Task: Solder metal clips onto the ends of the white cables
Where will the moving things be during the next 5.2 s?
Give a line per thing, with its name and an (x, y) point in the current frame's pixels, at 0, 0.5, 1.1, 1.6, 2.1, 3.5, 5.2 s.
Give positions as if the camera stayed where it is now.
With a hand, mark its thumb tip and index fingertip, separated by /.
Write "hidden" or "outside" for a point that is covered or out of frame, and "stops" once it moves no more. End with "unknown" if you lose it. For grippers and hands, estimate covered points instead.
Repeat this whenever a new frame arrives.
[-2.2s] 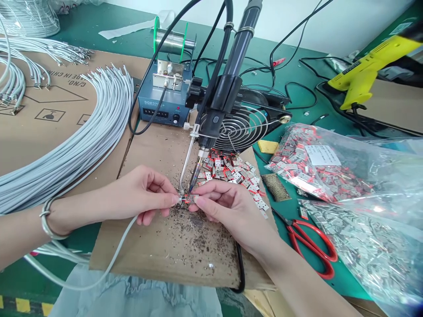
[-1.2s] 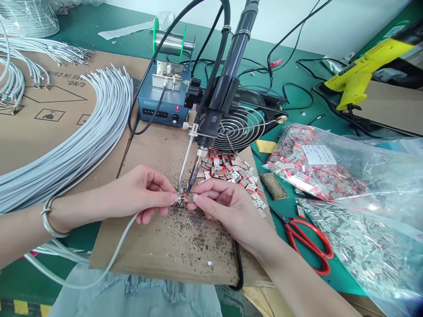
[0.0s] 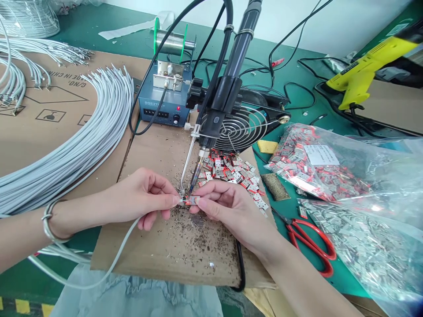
white cable: (123, 245) (123, 246) (121, 255) (124, 255) (126, 252) (128, 251) hidden
metal USB connector with red insert: (192, 202) (190, 201) (186, 217) (188, 216) (191, 204) (189, 205) hidden
left hand: (184, 202)/(179, 209) (184, 203)/(178, 209) (185, 217)/(177, 225) (186, 214)/(176, 220) (183, 206)/(174, 212) (183, 210)/(174, 216) unknown
right hand: (194, 200)/(195, 196) (190, 200)/(192, 197) (192, 216)/(177, 213) (190, 214)/(183, 215) (188, 207)/(188, 201) (189, 211)/(191, 204) outside

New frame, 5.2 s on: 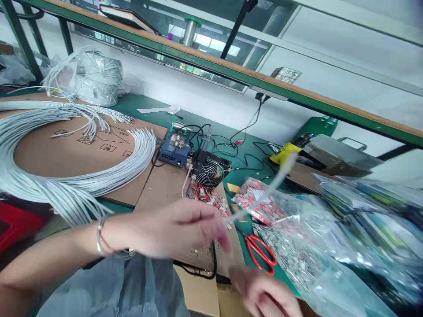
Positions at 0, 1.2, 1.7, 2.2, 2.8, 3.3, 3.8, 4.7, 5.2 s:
white cable: (254, 204) (182, 269) (174, 279) (179, 270) (175, 270) (173, 266) (176, 262) (174, 268) (172, 267)
left hand: (229, 223)/(225, 259) (183, 278)/(178, 291) (177, 277)/(171, 302) (182, 272)/(177, 284) (177, 270)/(172, 284) (176, 266)/(169, 273) (171, 265)/(174, 270) (167, 268)/(172, 282) (179, 267)/(174, 276)
right hand: (237, 276)/(223, 274) (193, 257)/(196, 270) (176, 275)/(177, 281) (181, 263)/(185, 276) (175, 268)/(178, 277) (201, 247)/(200, 261) (179, 258)/(181, 275) (176, 269)/(176, 269) (203, 246)/(207, 258)

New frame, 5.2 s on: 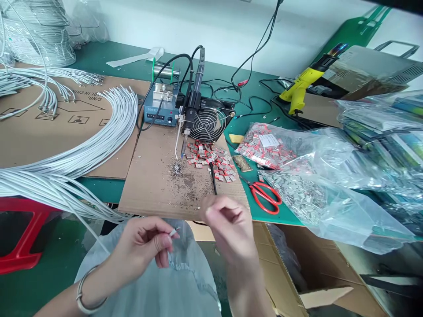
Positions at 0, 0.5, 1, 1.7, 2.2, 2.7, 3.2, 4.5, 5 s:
white cable: (172, 233) (173, 227) (174, 229) (175, 224) (152, 252) (147, 258) (124, 212) (143, 190) (140, 193)
left hand: (178, 233)/(176, 240) (177, 228)/(172, 237) (177, 232)/(172, 241) (181, 226)/(173, 234) (180, 231)/(176, 243) (178, 234)/(172, 245) (160, 185)/(157, 193) (176, 172)/(173, 175) (175, 169)/(174, 176)
right hand: (203, 209)/(209, 219) (175, 222)/(180, 237) (175, 226)/(181, 238) (177, 220)/(182, 230) (184, 224)/(177, 230) (205, 202)/(201, 211) (199, 166)/(199, 167) (202, 169)/(202, 168) (198, 168)/(194, 173)

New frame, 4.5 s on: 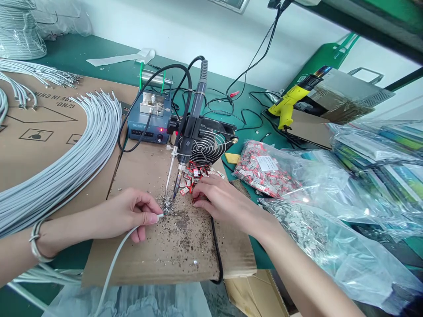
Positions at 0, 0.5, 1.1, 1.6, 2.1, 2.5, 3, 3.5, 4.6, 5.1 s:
metal USB connector with red insert: hidden (187, 213) (176, 204) stops
left hand: (164, 219)/(160, 218) (163, 213)/(161, 218) (165, 206)/(166, 213) (165, 204)/(161, 216) (166, 205)/(164, 216) (165, 206)/(167, 214) (165, 206)/(170, 209) (164, 205)/(171, 207) (163, 207)/(169, 212) (165, 207)/(170, 213)
right hand: (196, 201)/(195, 200) (192, 210)/(187, 216) (173, 204)/(173, 202) (174, 204)/(175, 202) stops

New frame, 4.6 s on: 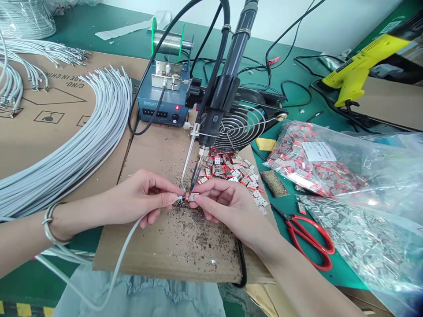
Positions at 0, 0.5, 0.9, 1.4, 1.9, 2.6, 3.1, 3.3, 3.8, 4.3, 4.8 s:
white cable: (126, 244) (124, 244) (125, 243) (123, 245) (126, 245) (127, 246) (128, 247) (123, 254) (121, 256) (125, 252) (127, 251)
metal USB connector with red insert: (192, 197) (193, 198) (191, 197) (192, 197) (190, 198) (192, 200) (191, 200) (190, 208) (186, 212) (192, 202) (193, 200)
left hand: (177, 199)/(183, 205) (179, 198)/(184, 206) (179, 200)/(184, 207) (179, 201)/(183, 205) (182, 199)/(179, 207) (183, 200)/(183, 207) (183, 203)/(182, 207) (182, 212)/(180, 219) (185, 214)/(181, 221) (185, 204)/(184, 210) (184, 201)/(183, 207)
right hand: (190, 199)/(193, 193) (193, 197)/(194, 194) (190, 199)/(191, 195) (191, 197)/(191, 194) (189, 199)/(191, 197) (194, 200)/(195, 198) (191, 200)/(192, 198) (194, 203)/(188, 206) (191, 212)/(183, 214) (188, 208)/(187, 201) (189, 205)/(192, 200)

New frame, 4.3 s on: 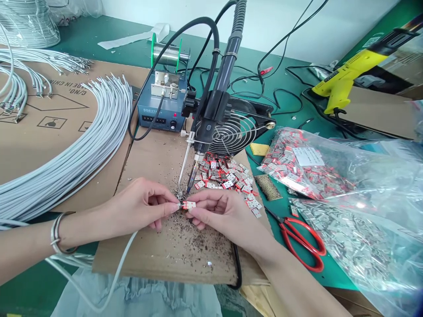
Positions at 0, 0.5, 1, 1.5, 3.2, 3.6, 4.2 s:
white cable: hidden hidden hidden hidden (51, 144) hidden outside
left hand: (183, 207)/(182, 213) (181, 203)/(181, 210) (181, 206)/(181, 210) (181, 207)/(180, 213) (33, 159)/(49, 159) unknown

